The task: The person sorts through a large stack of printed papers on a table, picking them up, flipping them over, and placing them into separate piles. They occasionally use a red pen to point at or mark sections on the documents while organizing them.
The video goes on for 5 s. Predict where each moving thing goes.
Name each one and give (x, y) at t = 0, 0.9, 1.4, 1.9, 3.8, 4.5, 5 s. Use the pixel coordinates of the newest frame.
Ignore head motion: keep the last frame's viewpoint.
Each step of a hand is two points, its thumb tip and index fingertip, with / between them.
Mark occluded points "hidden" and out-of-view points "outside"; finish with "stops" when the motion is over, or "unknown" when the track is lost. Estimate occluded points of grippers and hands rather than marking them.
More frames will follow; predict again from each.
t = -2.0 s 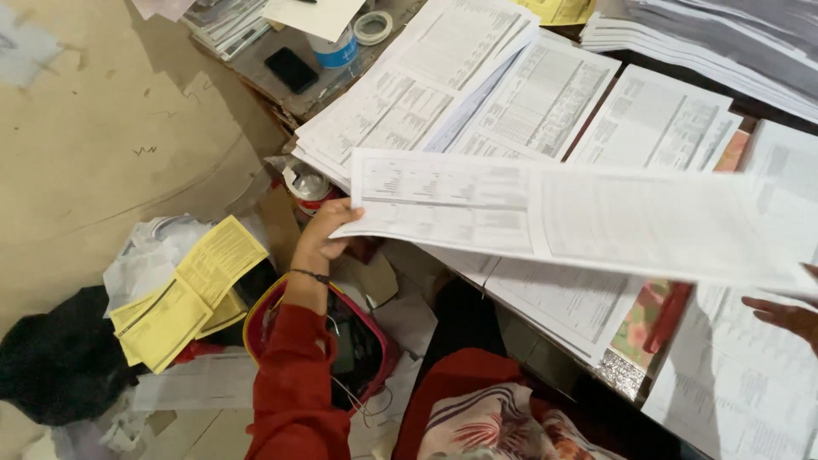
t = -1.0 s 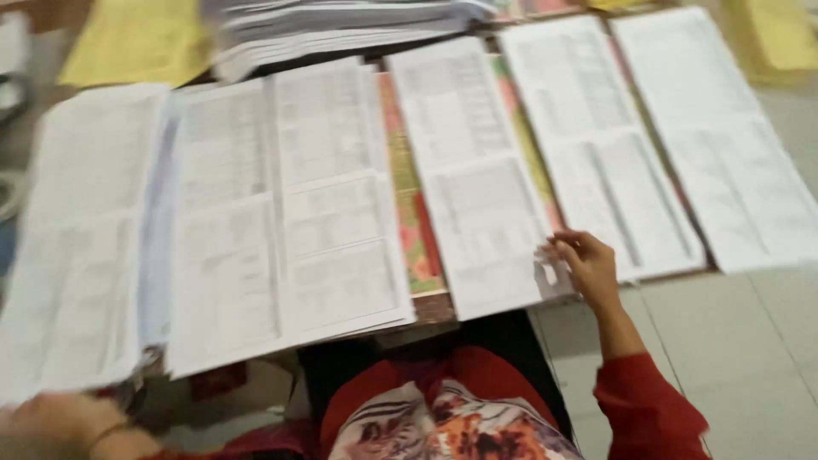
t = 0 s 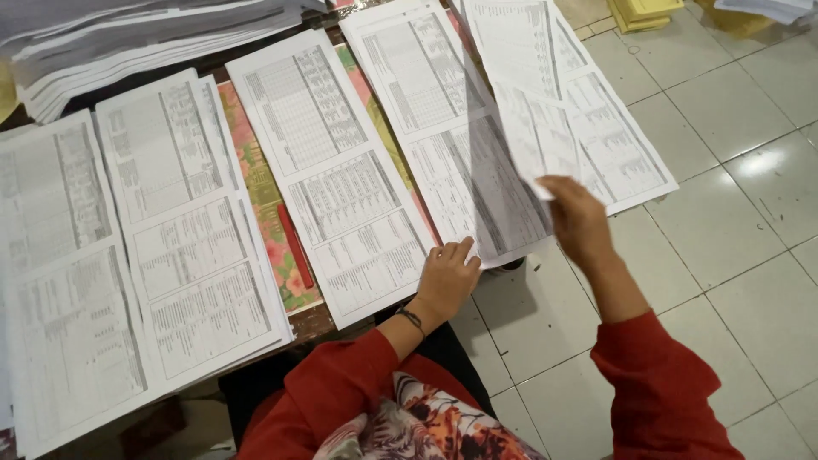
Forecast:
set of printed white sheets: (530, 92) (364, 167) (292, 164) (173, 247) (29, 211) (87, 349) (95, 389)
left hand: (475, 272)/(473, 259) (360, 301)/(358, 301) (242, 362)/(201, 336) (211, 367)/(215, 360) (170, 435)/(174, 419) outside/(113, 452) outside
right hand: (552, 197)/(536, 188) (380, 277)/(365, 271) (351, 149)/(287, 115) (228, 355)/(221, 348) (21, 202)/outside outside (227, 259)/(226, 245)

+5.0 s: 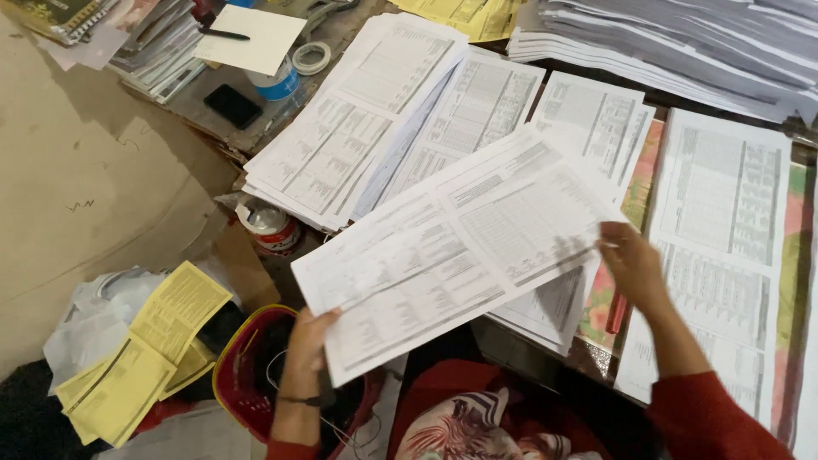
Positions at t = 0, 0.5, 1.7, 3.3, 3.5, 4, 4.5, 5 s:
set of printed white sheets: (467, 249) (493, 282) (481, 287) (502, 270) (471, 210) (357, 96) (368, 111) (368, 111)
left hand: (342, 312)/(343, 295) (328, 270)/(336, 253) (346, 260)/(347, 255) (338, 270)/(348, 258) (317, 262)/(324, 251) (301, 196)/(298, 180) (280, 212)/(277, 202) (699, 326)/(714, 310)
right hand: (598, 244)/(600, 232) (681, 277)/(682, 274) (661, 285)/(678, 279) unknown

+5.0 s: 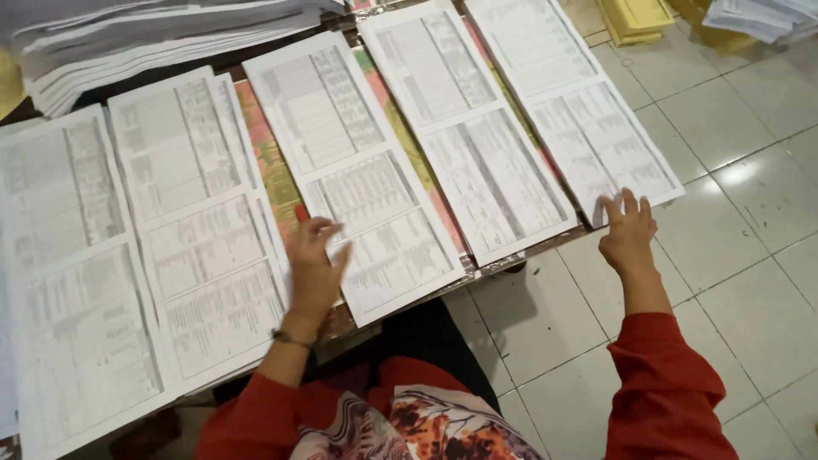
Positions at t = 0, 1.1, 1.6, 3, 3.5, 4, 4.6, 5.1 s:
set of printed white sheets: (562, 89) (468, 124) (465, 124) (338, 161) (321, 169) (380, 155) (154, 233) (208, 206)
left hand: (349, 244)/(343, 227) (483, 263)/(486, 237) (473, 255)/(475, 242) (373, 287)/(367, 284) (187, 356)/(178, 340) (224, 361)/(215, 352) (167, 354)/(145, 333) (121, 404)/(121, 400)
right hand: (613, 238)/(602, 201) (526, 206)/(513, 202) (537, 190)/(524, 187) (395, 285)/(380, 264) (385, 280)/(381, 271) (402, 134)/(420, 121) (231, 308)/(239, 300) (256, 200)/(261, 192)

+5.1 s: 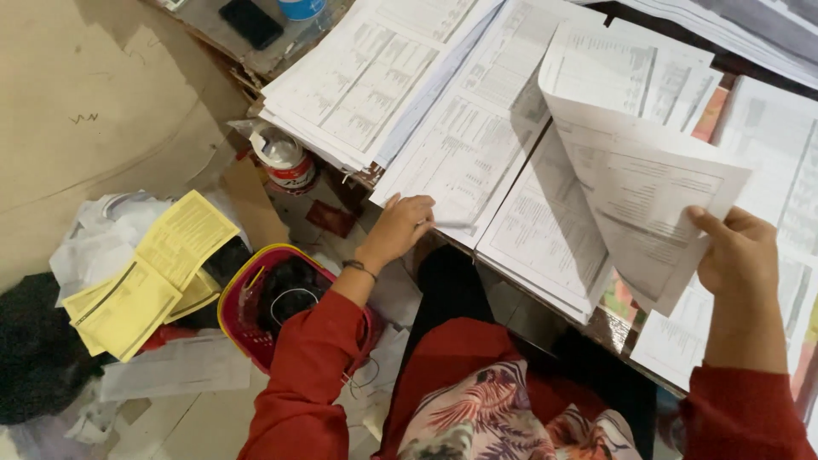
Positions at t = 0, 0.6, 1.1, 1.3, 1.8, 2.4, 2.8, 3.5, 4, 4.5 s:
set of printed white sheets: (639, 172) (590, 171) (544, 170) (530, 166) (483, 174) (562, 159) (556, 188) (501, 245) (500, 251) (504, 259)
left hand: (429, 222)/(431, 220) (526, 267)/(536, 262) (430, 273)/(404, 262) (430, 271)/(440, 262) (370, 256)/(372, 238) (341, 149)/(302, 167) (372, 160)/(363, 154) (352, 211)/(352, 209) (354, 221)/(360, 217) (349, 245)/(361, 235)

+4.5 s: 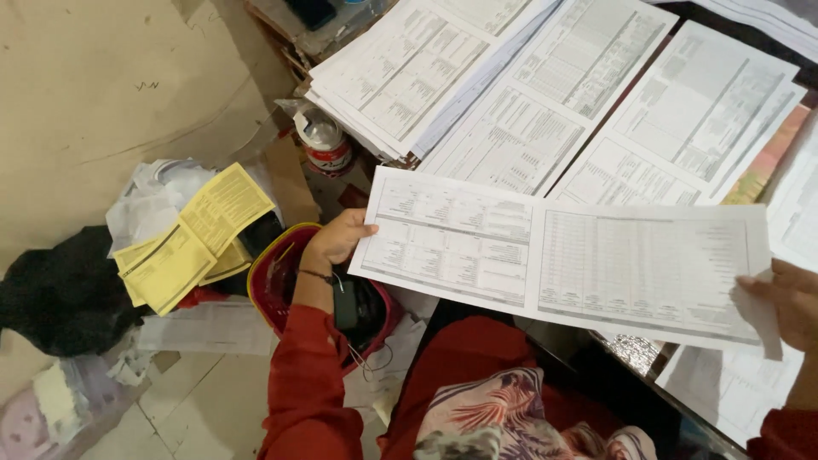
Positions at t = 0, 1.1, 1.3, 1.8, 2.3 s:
set of printed white sheets: (537, 259) (446, 22) (446, 17) (451, 22) (441, 18)
left hand: (380, 227)/(393, 219) (365, 110)/(366, 95) (365, 109)/(365, 97) (364, 97)/(366, 85) (357, 111)/(348, 107)
right hand: (741, 278)/(735, 266) (774, 350)/(767, 346) (776, 350)/(768, 345) (775, 351)/(770, 347) (745, 350)/(759, 345)

